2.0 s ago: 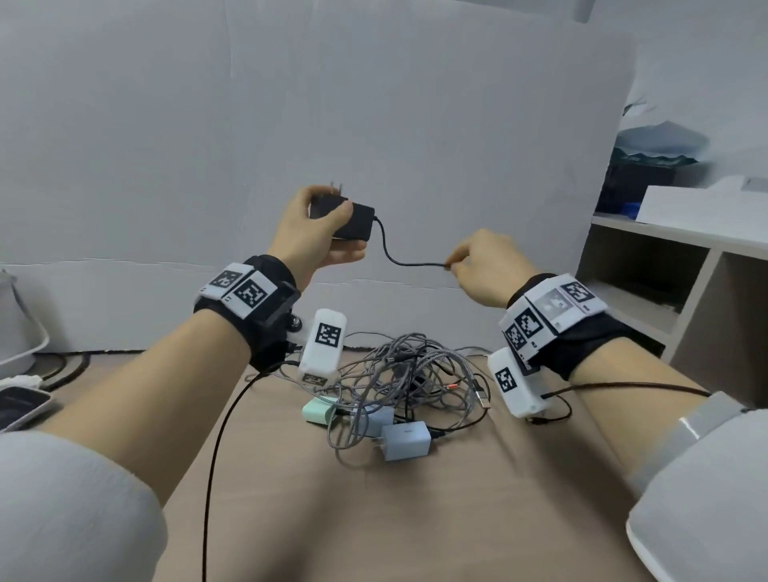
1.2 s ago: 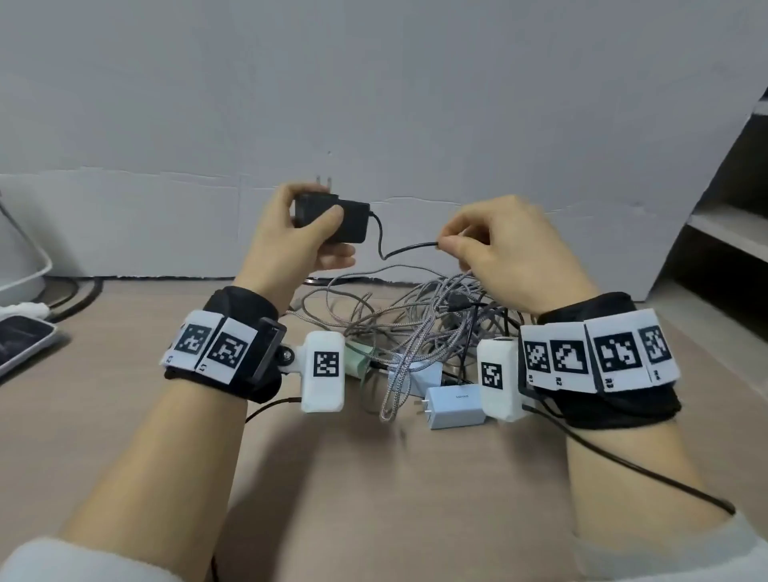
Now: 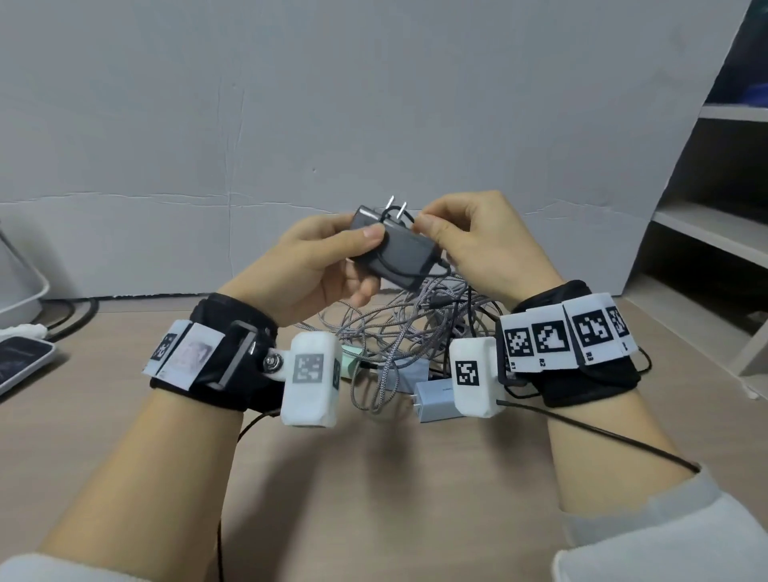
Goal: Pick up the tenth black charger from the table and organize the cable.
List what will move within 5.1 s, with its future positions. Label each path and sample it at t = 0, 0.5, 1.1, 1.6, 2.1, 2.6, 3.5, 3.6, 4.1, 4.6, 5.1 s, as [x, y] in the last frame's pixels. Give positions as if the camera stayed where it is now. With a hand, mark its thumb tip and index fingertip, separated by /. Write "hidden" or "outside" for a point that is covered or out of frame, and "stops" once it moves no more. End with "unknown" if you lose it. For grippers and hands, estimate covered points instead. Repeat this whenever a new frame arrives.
black charger with cable: [396, 248] [313, 192] [393, 270] [380, 276] [380, 198] [339, 160] [335, 209] [347, 228] [397, 267] [388, 208] [316, 189]
left hand: [386, 235]/[399, 242] [300, 176]/[314, 188] [387, 250]/[397, 254] [369, 243]/[379, 264] [351, 190]/[382, 201] [316, 163]/[345, 170] [330, 200]/[320, 186] [348, 222]/[339, 203] [378, 247]/[393, 249] [358, 202]/[385, 208] [300, 180]/[299, 184]
right hand: [421, 214]/[410, 231] [370, 292]/[358, 290] [419, 216]/[420, 218] [416, 216]/[416, 220] [423, 219]/[410, 242] [417, 260]/[396, 247] [405, 264]/[388, 262] [397, 256]/[381, 253] [424, 210]/[424, 217] [413, 231]/[405, 257] [411, 276]/[408, 273]

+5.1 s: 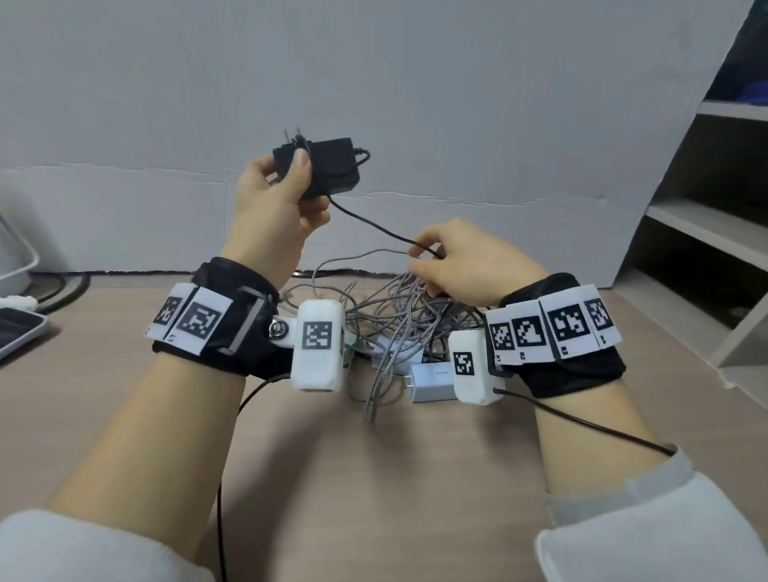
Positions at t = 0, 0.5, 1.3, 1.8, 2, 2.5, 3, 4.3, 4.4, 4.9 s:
black charger with cable: [318, 168] [396, 238] [379, 146] [377, 199] [388, 234] [407, 220] [402, 202] [400, 244] [400, 246] [387, 232]
left hand: [302, 158]/[300, 162] [383, 218]/[393, 205] [351, 150]/[388, 148] [360, 183]/[355, 172] [380, 210]/[385, 195] [386, 200]/[387, 192] [390, 199]/[383, 194] [392, 220]/[397, 214] [392, 220]/[394, 220] [388, 209]/[381, 212]
right hand: [409, 259]/[406, 256] [420, 185]/[416, 182] [436, 199]/[417, 217] [377, 249]/[380, 266] [396, 213]/[410, 228] [427, 174]/[443, 207] [436, 157]/[440, 191] [414, 203]/[431, 206] [411, 208]/[428, 212] [402, 221]/[421, 222]

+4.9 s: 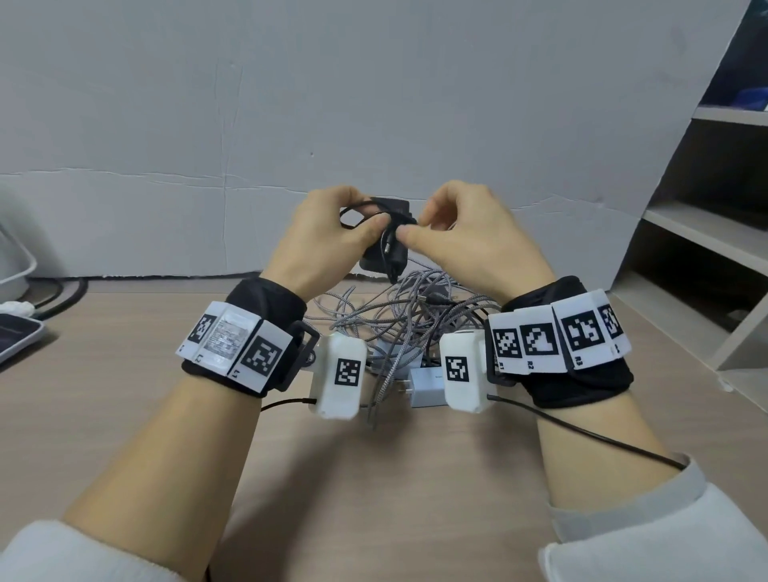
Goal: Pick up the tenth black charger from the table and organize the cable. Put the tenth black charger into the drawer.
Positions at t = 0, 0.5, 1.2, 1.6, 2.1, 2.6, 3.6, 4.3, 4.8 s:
black charger with cable: [385, 236] [392, 237] [406, 238] [414, 247] [499, 229] outside outside outside outside
left hand: [387, 214]/[380, 216] [399, 222]/[387, 222] [387, 232]/[395, 215] [394, 227]/[408, 221] [468, 222]/[492, 179] outside outside outside outside
right hand: [401, 226]/[420, 227] [405, 239]/[414, 246] [464, 180]/[465, 180] [472, 169]/[471, 172] [510, 193]/[471, 218] outside unknown

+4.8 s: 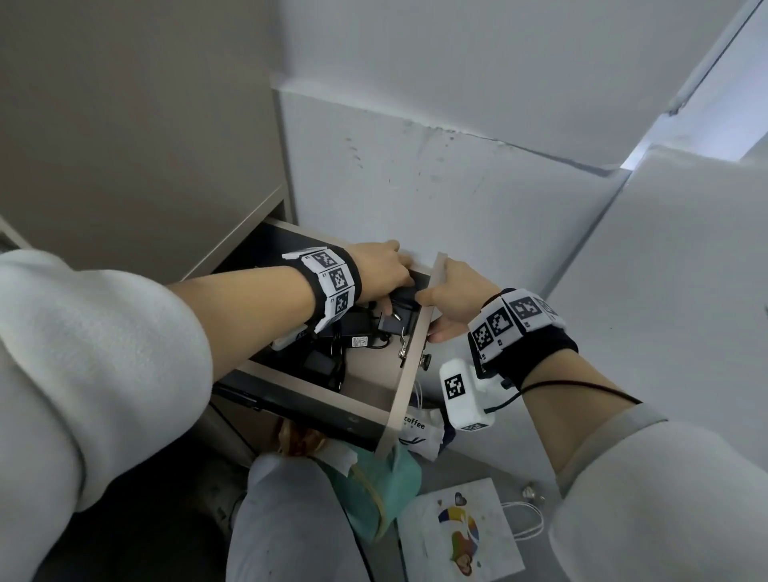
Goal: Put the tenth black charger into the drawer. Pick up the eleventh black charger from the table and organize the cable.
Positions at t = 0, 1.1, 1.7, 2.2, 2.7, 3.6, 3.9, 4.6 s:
left hand: [396, 308]/[400, 289] outside unknown
right hand: [421, 301]/[421, 298] outside unknown

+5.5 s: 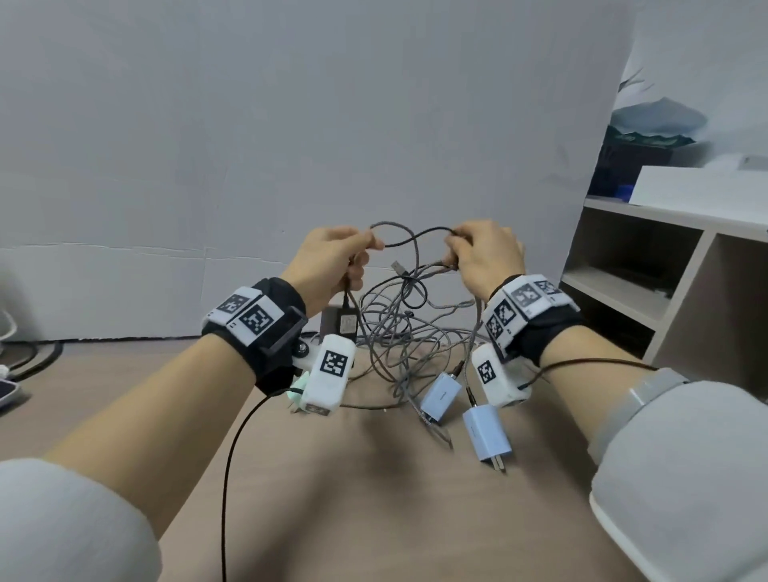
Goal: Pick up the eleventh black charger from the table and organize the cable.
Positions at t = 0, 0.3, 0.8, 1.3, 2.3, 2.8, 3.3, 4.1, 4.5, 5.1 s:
black charger with cable: [340, 324] [354, 343] [339, 386] [349, 347] [390, 399] [387, 355] [371, 337] [371, 396] [378, 405] [374, 402]
tangle of grey cables with pastel chargers: [406, 334] [408, 332] [417, 372] stops
left hand: [368, 236]/[379, 250] [378, 258]/[370, 252] [417, 220]/[394, 240] [368, 115]/[365, 136] [401, 205]/[411, 228] [389, 142]/[402, 161] [362, 131]/[378, 145] [405, 266]/[408, 263] [417, 288]/[421, 286] [419, 378]/[399, 364]
right hand: [451, 234]/[445, 251] [443, 205]/[438, 221] [425, 202]/[417, 200] [429, 292]/[430, 301] [429, 194]/[420, 202] [471, 233]/[464, 235] [444, 280]/[439, 289] [500, 286]/[495, 289] [413, 309]/[408, 276] [445, 295]/[435, 307]

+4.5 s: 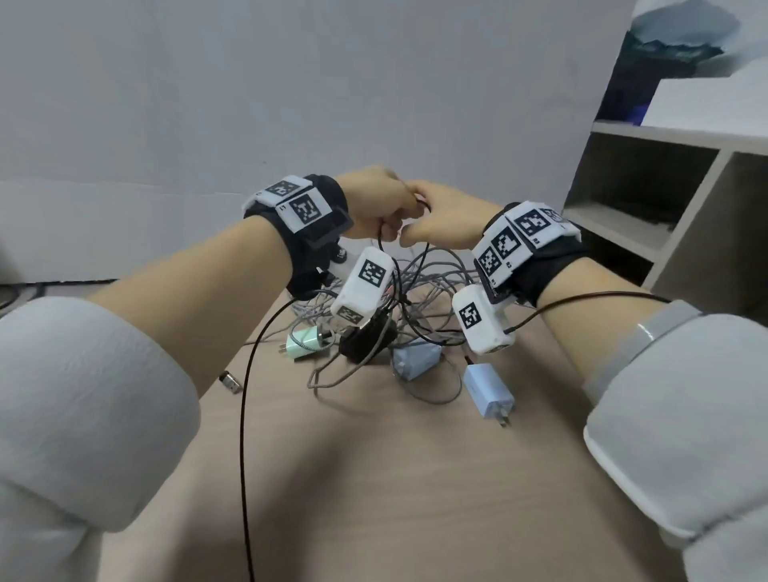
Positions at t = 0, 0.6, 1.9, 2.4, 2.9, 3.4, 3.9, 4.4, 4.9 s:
black charger with cable: [367, 338] [363, 336] [349, 258] [309, 230] [350, 254] [353, 267] [360, 239] [304, 215] [350, 258]
left hand: [406, 218]/[411, 216] [407, 309]/[388, 299] [357, 278]/[369, 252] [309, 227]/[307, 236] [351, 259]/[350, 235] [346, 260]/[348, 247] [342, 227]/[360, 233] [301, 203]/[297, 199] [340, 243]/[348, 241]
right hand: [401, 240]/[397, 206] [437, 227]/[426, 240] [368, 252]/[361, 227] [403, 255]/[408, 263] [368, 232]/[376, 246] [388, 237]/[378, 235] [380, 243]/[372, 247] [342, 310]/[332, 302] [351, 210]/[367, 212]

